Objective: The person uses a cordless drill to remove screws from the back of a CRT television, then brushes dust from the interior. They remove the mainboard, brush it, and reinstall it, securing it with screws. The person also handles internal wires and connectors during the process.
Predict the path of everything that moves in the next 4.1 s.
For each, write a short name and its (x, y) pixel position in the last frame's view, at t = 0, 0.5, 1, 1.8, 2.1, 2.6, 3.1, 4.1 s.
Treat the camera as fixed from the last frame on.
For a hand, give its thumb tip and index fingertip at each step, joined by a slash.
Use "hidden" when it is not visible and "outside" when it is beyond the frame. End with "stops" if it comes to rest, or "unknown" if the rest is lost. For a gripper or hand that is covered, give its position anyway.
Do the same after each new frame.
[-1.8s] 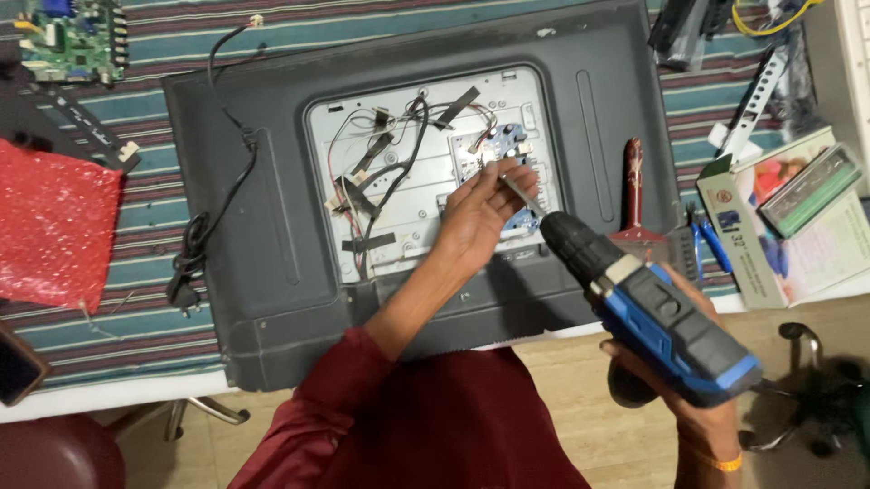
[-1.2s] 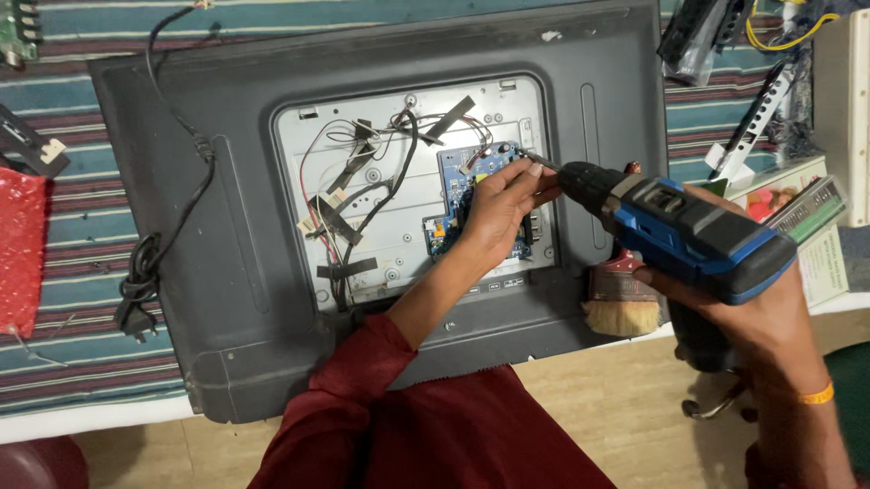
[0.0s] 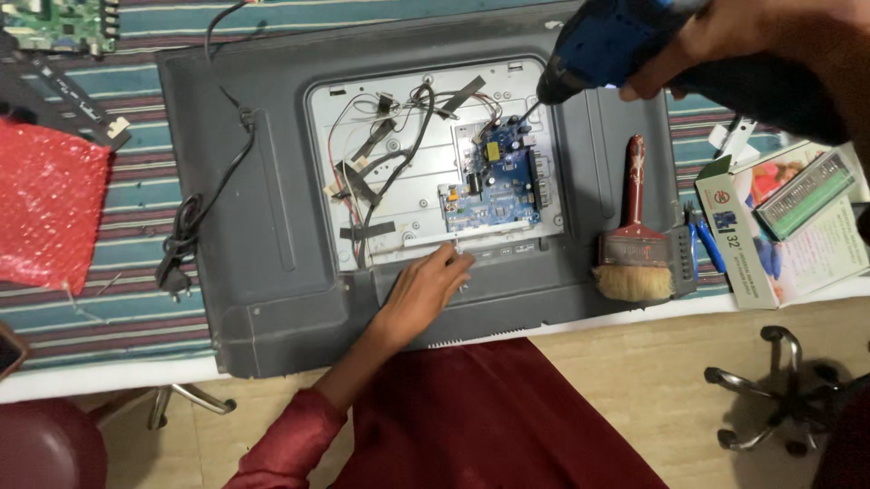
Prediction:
blue and black cordless drill: (628, 38) (681, 225) (678, 330) (653, 359) (650, 345) (620, 239) (615, 185) (572, 90)
left hand: (466, 279)/(469, 262) (464, 286)/(465, 270) (465, 237)/(474, 227) (478, 185)/(491, 186) (483, 182)/(496, 185) (493, 164)/(509, 158) (484, 149)/(500, 150) (444, 134)/(444, 123)
right hand: (634, 102)/(634, 43) (631, 262)/(674, 217) (618, 346)/(653, 305) (603, 378)/(634, 329) (597, 366)/(627, 318) (585, 275)/(606, 238) (586, 232)/(600, 181) (580, 150)/(577, 81)

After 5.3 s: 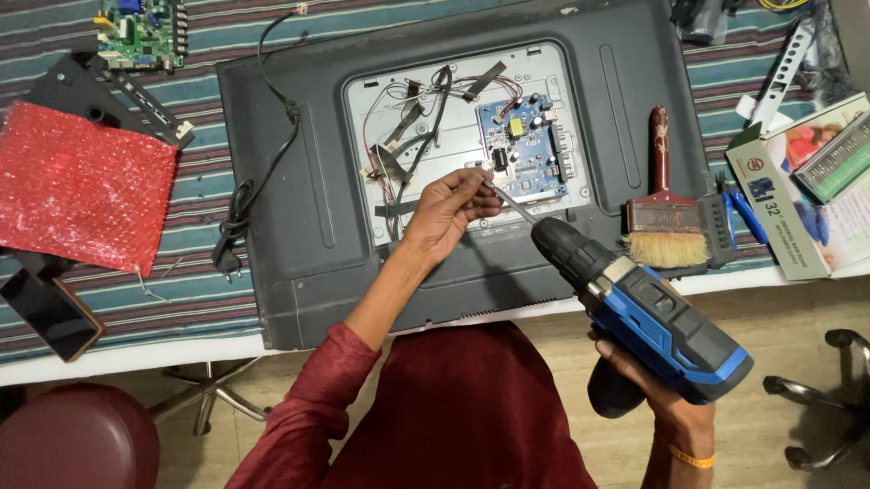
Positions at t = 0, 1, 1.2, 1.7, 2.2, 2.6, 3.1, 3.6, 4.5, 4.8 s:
blue and black cordless drill: (652, 322) (723, 316) (732, 314) (739, 316) (732, 307) (736, 316) (742, 309) (724, 282) (756, 293) (754, 289)
black sleeved internal cable: (430, 140) (408, 161) (446, 179) (460, 167) (449, 183) (446, 183) (441, 181) (440, 188) (434, 181) (441, 174)
left hand: (475, 178)/(490, 178) (454, 99)/(469, 90) (510, 148)/(529, 139) (526, 130)/(527, 130) (520, 172)/(536, 158) (517, 179)/(523, 176) (537, 187)/(535, 183) (526, 186)/(530, 188) (546, 184)/(533, 182) (516, 187)/(515, 185)
right hand: (600, 345)/(637, 285) (661, 323)/(697, 289) (668, 320)/(702, 288) (674, 319)/(711, 287) (669, 314)/(707, 285) (672, 322)/(711, 290) (679, 320)/(724, 278) (680, 313)/(712, 251) (700, 320)/(733, 260) (699, 315)/(735, 256)

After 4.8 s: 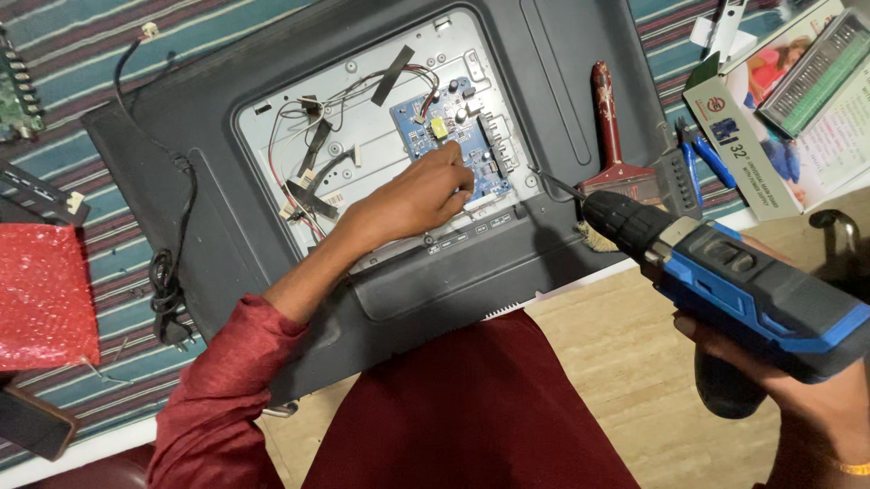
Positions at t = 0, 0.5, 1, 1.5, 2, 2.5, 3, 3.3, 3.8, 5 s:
blue and black cordless drill: (745, 289) (728, 286) (723, 285) (720, 290) (725, 293) (714, 288) (722, 294) (728, 296) (733, 293) (706, 276)
black sleeved internal cable: (381, 204) (389, 173) (367, 179) (363, 183) (406, 186) (333, 196) (355, 214) (416, 188) (340, 169) (417, 213)
left hand: (470, 195)/(469, 188) (409, 170)/(414, 110) (402, 181)/(404, 154) (408, 184)/(391, 178) (424, 186)/(426, 167) (371, 185)/(358, 175) (443, 173)/(430, 158) (451, 198)/(443, 172) (418, 188)/(427, 178) (474, 192)/(487, 184)
right hand: (686, 324)/(722, 249) (670, 325)/(701, 247) (668, 327)/(699, 249) (668, 323)/(704, 247) (670, 322)/(709, 244) (666, 315)/(702, 236) (663, 322)/(700, 242) (669, 325)/(706, 247) (673, 322)/(711, 243) (666, 321)/(689, 236)

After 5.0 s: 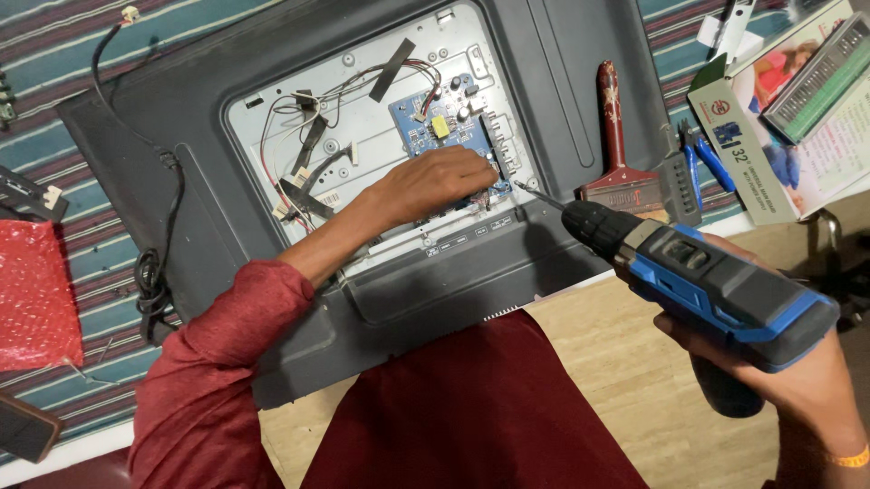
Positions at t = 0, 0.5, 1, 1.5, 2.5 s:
blue and black cordless drill: (710, 285) (701, 280) (698, 280) (693, 277) (636, 177)
black sleeved internal cable: (415, 211) (413, 213) (411, 215) (410, 215) (352, 213)
right hand: (668, 328)/(695, 244) (660, 324)/(687, 236) (659, 327)/(682, 237) (663, 330)/(678, 245) (646, 240)/(656, 188)

